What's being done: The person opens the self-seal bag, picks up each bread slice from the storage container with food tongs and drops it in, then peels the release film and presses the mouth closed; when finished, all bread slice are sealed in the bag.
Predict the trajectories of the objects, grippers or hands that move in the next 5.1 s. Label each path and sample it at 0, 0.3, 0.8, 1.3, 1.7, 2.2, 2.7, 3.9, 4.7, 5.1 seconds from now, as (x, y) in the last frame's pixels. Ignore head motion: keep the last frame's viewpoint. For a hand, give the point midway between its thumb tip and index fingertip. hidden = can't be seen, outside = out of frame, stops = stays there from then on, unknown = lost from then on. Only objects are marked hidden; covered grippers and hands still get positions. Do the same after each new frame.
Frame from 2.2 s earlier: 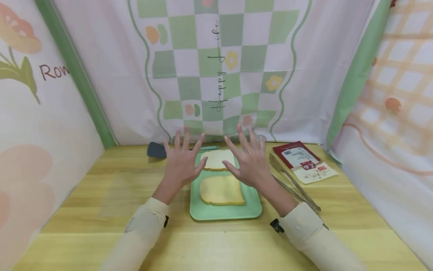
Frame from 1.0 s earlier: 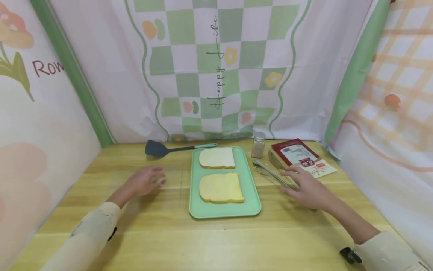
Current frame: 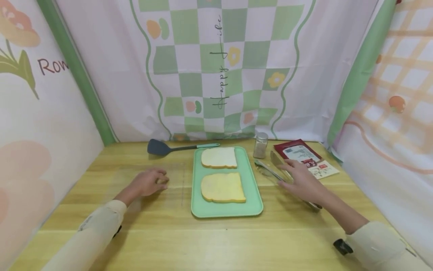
left hand: (177, 183) (178, 183) (179, 182) (180, 180) (178, 179) (165, 177) (157, 180) (153, 176) (151, 173) (152, 173)
right hand: (285, 174) (258, 174) (214, 176) (194, 179) (193, 185) (193, 186) (194, 185) (189, 189) (190, 189) (184, 184)

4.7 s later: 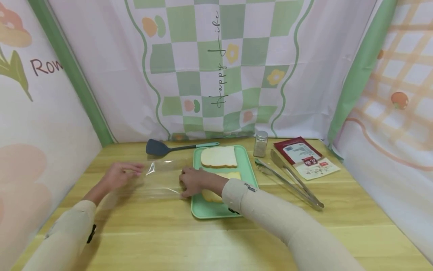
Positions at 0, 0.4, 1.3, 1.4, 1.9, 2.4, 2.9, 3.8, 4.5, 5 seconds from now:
right hand: (190, 190) (184, 184) (183, 184) (183, 184) (193, 179) (218, 176) (260, 176) (291, 178) (294, 175) (288, 177)

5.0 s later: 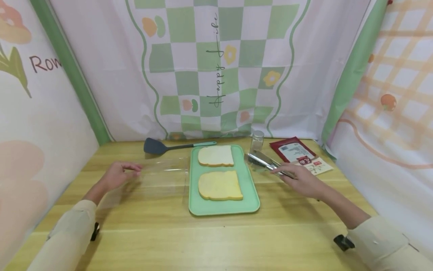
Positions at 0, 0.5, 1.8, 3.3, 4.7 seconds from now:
yellow bread slice: (220, 185) (220, 185) (220, 185) (212, 186) (204, 183)
metal food tongs: (281, 172) (272, 174) (277, 185) (270, 183) (259, 185)
mint green tray: (223, 180) (223, 180) (223, 180) (223, 180) (214, 178)
right hand: (283, 175) (273, 177) (279, 181) (276, 180) (266, 185)

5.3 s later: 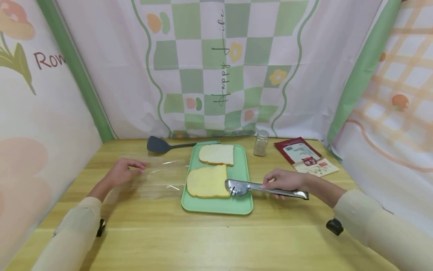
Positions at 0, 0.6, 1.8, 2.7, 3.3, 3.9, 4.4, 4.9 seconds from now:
yellow bread slice: (208, 182) (208, 179) (199, 174) (190, 175) (189, 174) (190, 175) (189, 175) (186, 171)
metal food tongs: (266, 189) (267, 189) (257, 190) (247, 189) (245, 189) (245, 189) (245, 189) (242, 187)
right hand: (273, 191) (274, 191) (263, 191) (254, 190) (252, 190) (248, 186) (248, 186) (245, 183)

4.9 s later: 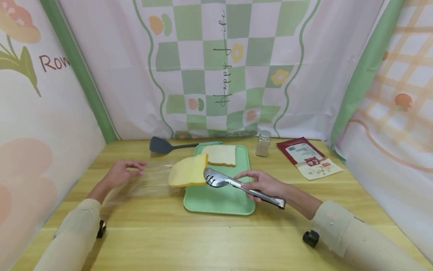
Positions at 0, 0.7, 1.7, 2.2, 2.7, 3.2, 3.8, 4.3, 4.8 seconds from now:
yellow bread slice: (188, 172) (182, 179) (183, 182) (181, 180) (181, 178) (173, 180) (166, 179) (160, 180) (153, 181)
metal food tongs: (244, 187) (237, 192) (229, 191) (227, 190) (228, 190) (219, 190) (211, 188) (203, 188) (196, 187)
right hand: (247, 183) (239, 187) (232, 190) (231, 188) (231, 187) (223, 188) (214, 187) (208, 186) (200, 186)

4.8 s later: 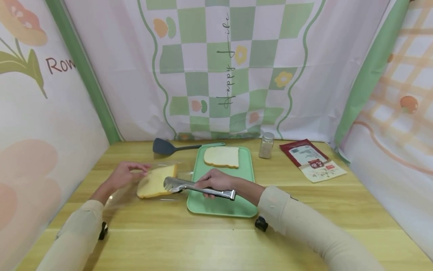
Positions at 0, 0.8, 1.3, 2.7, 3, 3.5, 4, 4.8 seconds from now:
yellow bread slice: (157, 182) (149, 183) (151, 186) (149, 188) stops
metal food tongs: (200, 189) (191, 188) (191, 189) (206, 177) (205, 175) (216, 170) (250, 170) (269, 164)
right hand: (203, 188) (196, 187) (198, 184) (211, 170) (210, 170) (221, 168) (255, 164) (272, 158)

